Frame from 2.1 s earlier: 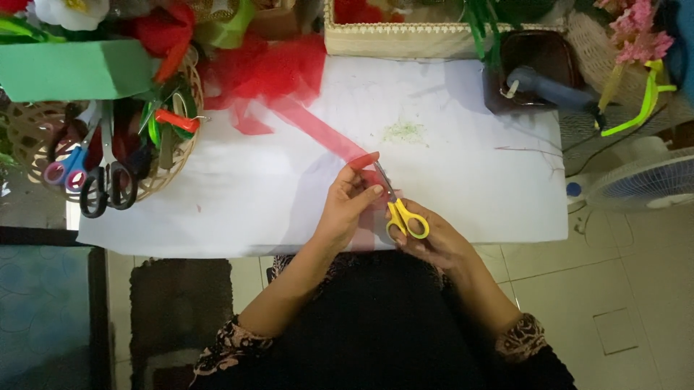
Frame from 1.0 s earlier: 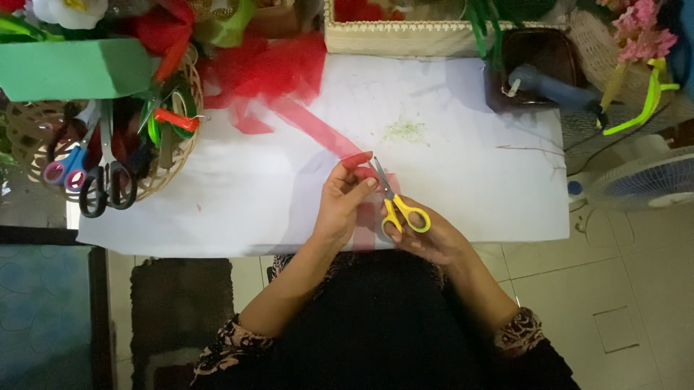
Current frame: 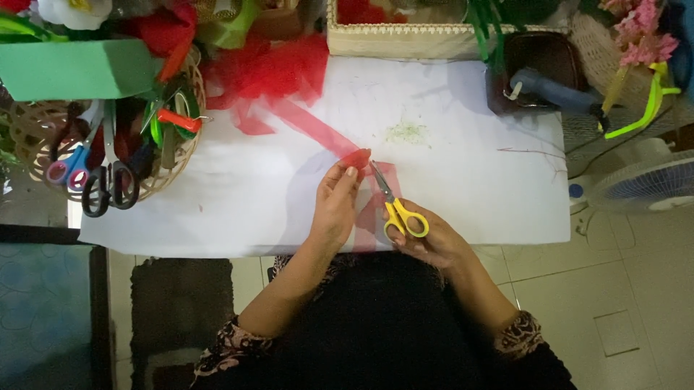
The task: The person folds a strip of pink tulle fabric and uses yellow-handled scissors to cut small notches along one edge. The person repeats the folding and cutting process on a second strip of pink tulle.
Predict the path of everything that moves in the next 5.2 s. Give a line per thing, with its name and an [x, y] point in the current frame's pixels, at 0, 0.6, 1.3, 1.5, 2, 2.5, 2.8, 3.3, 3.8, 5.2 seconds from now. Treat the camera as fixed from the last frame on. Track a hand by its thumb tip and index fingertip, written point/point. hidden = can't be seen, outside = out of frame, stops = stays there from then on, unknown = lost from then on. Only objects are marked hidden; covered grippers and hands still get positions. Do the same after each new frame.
left hand: [356, 169]/[359, 152] [374, 177]/[362, 151] [375, 182]/[362, 155] [373, 182]/[364, 158] [376, 180]/[365, 156] [374, 180]/[363, 156] [363, 176]/[370, 155] [339, 168]/[310, 143] [366, 175]/[343, 136] [367, 181]/[345, 137]

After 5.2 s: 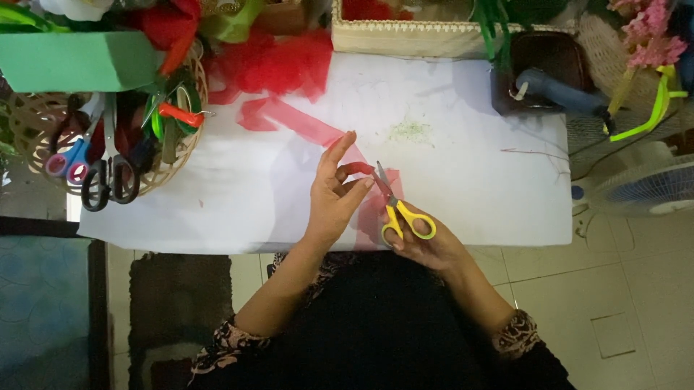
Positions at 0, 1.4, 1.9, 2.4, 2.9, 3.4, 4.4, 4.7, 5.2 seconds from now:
yellow-handled scissors: [397, 208] [396, 201] [400, 206] [397, 212] [404, 212] [408, 217] [409, 213] [410, 211] [417, 208]
left hand: [371, 180]/[349, 135] [375, 184]/[353, 138] [367, 179]/[341, 134] [364, 175]/[339, 132] [363, 177]/[340, 129] [360, 178]/[340, 125] [365, 177]/[357, 123] [365, 177]/[357, 123] [360, 169]/[346, 115]
right hand: [416, 215]/[384, 211] [418, 208]/[381, 204] [428, 213]/[383, 216] [409, 223]/[385, 218] [427, 223]/[386, 213] [427, 227]/[404, 223] [432, 228]/[395, 221] [434, 225]/[397, 220] [431, 226]/[408, 216]

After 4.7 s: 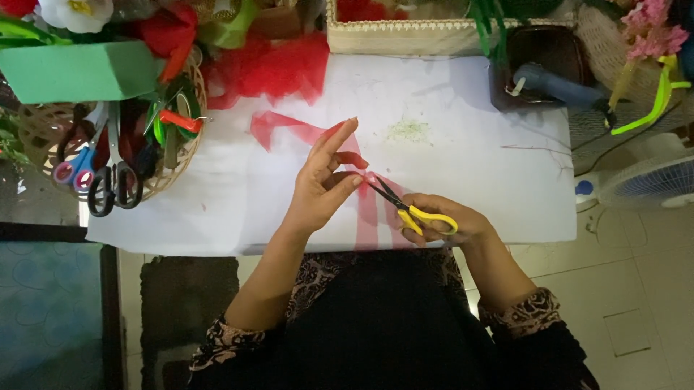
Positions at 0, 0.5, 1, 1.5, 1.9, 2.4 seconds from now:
left hand: [360, 177]/[350, 124] [355, 169]/[339, 116] [354, 165]/[341, 107] stops
right hand: [431, 223]/[395, 220] [428, 224]/[407, 215] [430, 218]/[417, 202] [437, 224]/[422, 209] [438, 218]/[426, 204] [420, 218]/[407, 202]

